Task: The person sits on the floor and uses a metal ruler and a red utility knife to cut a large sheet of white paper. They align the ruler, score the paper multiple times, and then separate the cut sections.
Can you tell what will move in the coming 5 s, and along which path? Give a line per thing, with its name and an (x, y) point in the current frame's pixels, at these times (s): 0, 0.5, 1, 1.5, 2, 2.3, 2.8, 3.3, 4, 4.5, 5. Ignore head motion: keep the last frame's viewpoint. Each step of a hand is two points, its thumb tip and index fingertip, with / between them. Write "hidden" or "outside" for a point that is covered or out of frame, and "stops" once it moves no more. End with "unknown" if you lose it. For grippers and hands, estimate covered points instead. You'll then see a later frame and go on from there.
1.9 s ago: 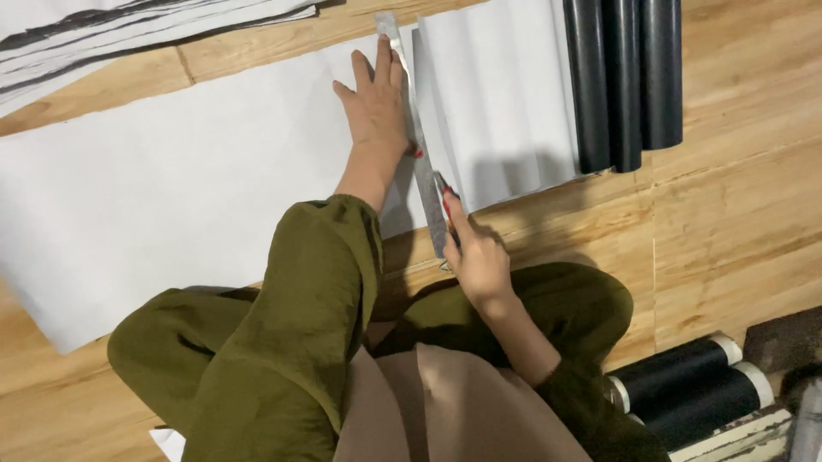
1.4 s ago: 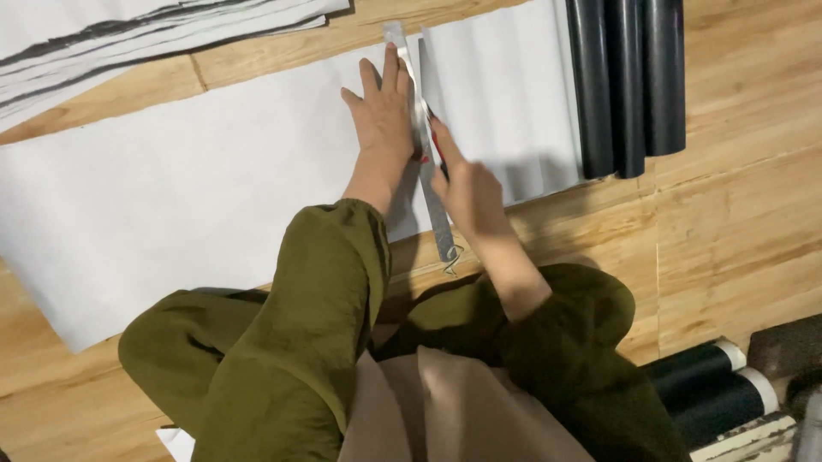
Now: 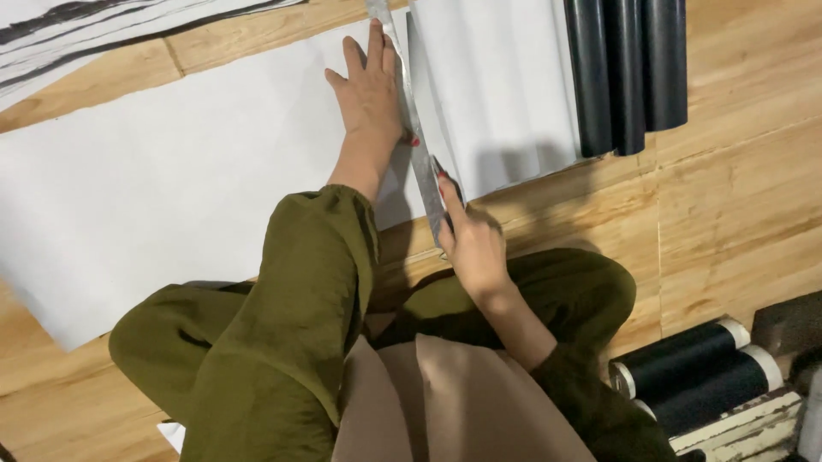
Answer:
red utility knife: (443, 187) (412, 85) (432, 151) (417, 94) (458, 231) (460, 238) (638, 219) (618, 233) stops
metal ruler: (411, 123) (408, 125) (411, 122) (411, 122) (413, 128) (415, 132) (394, 156) stops
long white paper sheet: (203, 175) (203, 175) (203, 175) (203, 175) (203, 175) (203, 175) (203, 175) (181, 171) (179, 170) (188, 173) (185, 180)
left hand: (387, 125)/(384, 36) (382, 108)/(381, 35) (385, 115)/(383, 36) (381, 108)/(381, 37) (393, 127)/(383, 34) (405, 137)/(383, 36) (82, 233)/outside outside outside/(10, 289) (8, 284)/(24, 289) (29, 301)/(41, 309)
right hand: (447, 222)/(442, 180) (421, 121)/(409, 65) (440, 185)/(432, 134) (421, 125)/(419, 74) (465, 266)/(460, 219) (474, 272)/(460, 228) (636, 242)/(652, 206) (487, 200)/(463, 145) (457, 188)/(456, 135) (456, 188)/(450, 138) (457, 193)/(449, 139)

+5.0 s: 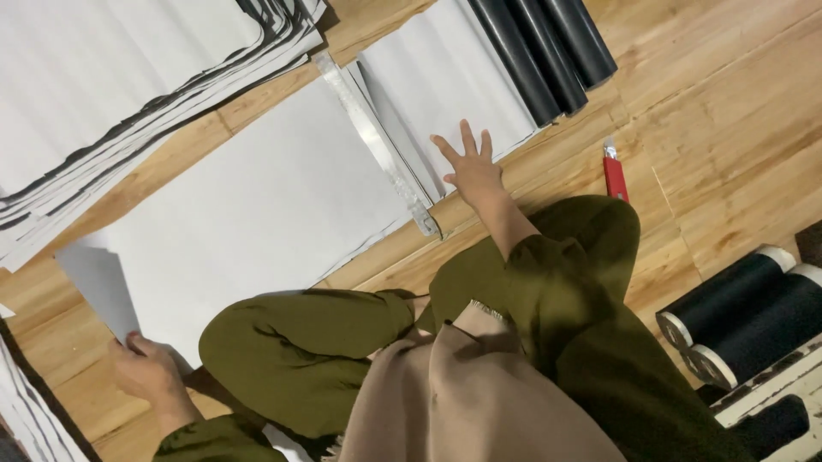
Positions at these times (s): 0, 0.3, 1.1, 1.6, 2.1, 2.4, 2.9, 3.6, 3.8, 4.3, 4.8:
red utility knife: (615, 178) (615, 178) (615, 178) (638, 151) (408, 118) (442, 26) (464, 56) stops
metal ruler: (375, 142) (375, 142) (371, 139) (371, 140) (373, 142) (369, 141) (367, 133) (364, 158) stops
long white paper sheet: (236, 221) (218, 218) (218, 218) (218, 218) (218, 218) (218, 218) (218, 218) (203, 197) stops
left hand: (130, 338)/(138, 345) (122, 327)/(67, 346) (365, 121)/(345, 82) (371, 130)/(349, 73) (365, 108)/(334, 60) (364, 110)/(335, 61) (357, 104)/(336, 55) (350, 117)/(350, 101) (362, 129)/(363, 121) (364, 128)/(363, 128) (369, 133)/(368, 128)
right hand: (456, 176)/(437, 132) (451, 166)/(433, 135) (574, 116)/(594, 92) (631, 152)/(636, 146) (398, 104)/(379, 103) (438, 38)/(442, 21) (454, 68)/(450, 64) stops

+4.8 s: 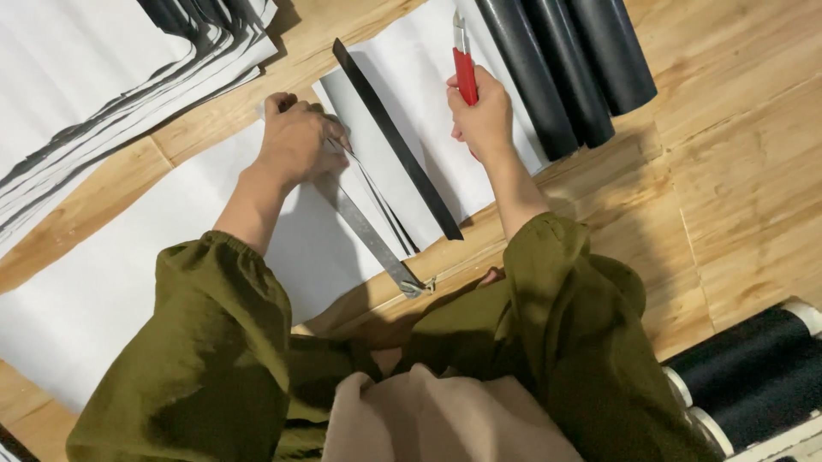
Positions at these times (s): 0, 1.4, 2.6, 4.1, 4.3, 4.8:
red utility knife: (465, 77) (380, 188) (383, 196) (399, 207) (398, 207) (392, 204)
long white paper sheet: (149, 246) (160, 271) (165, 265) (165, 260) stops
left hand: (346, 164)/(346, 156) (348, 164)/(349, 149) (351, 160)/(351, 155) (351, 163)/(353, 153) (360, 175)/(353, 168) (366, 176)/(354, 168)
right hand: (454, 92)/(449, 89) (383, 222)/(381, 181) (388, 230)/(385, 191) (398, 232)/(402, 195) (395, 232)/(398, 195) (393, 232)/(393, 194)

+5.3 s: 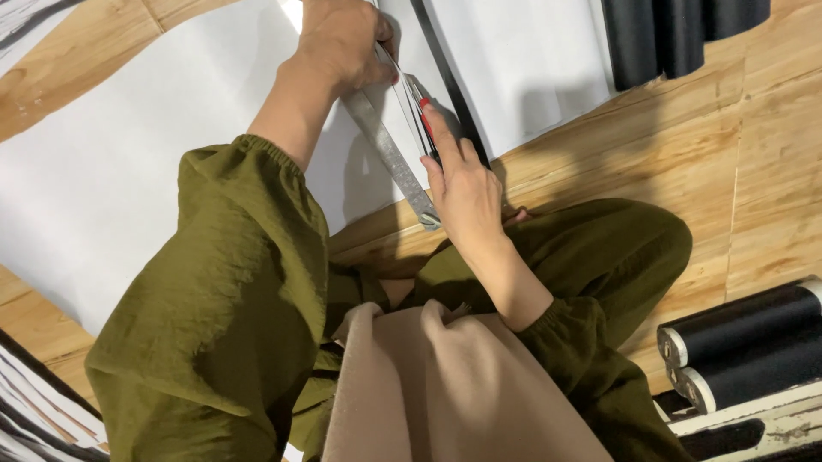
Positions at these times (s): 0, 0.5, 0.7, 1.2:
red utility knife: (426, 118) (427, 124) (428, 125) (430, 134)
right hand: (425, 157)/(432, 108) (428, 163)/(434, 116) (427, 163)/(433, 117) (432, 172)/(434, 126)

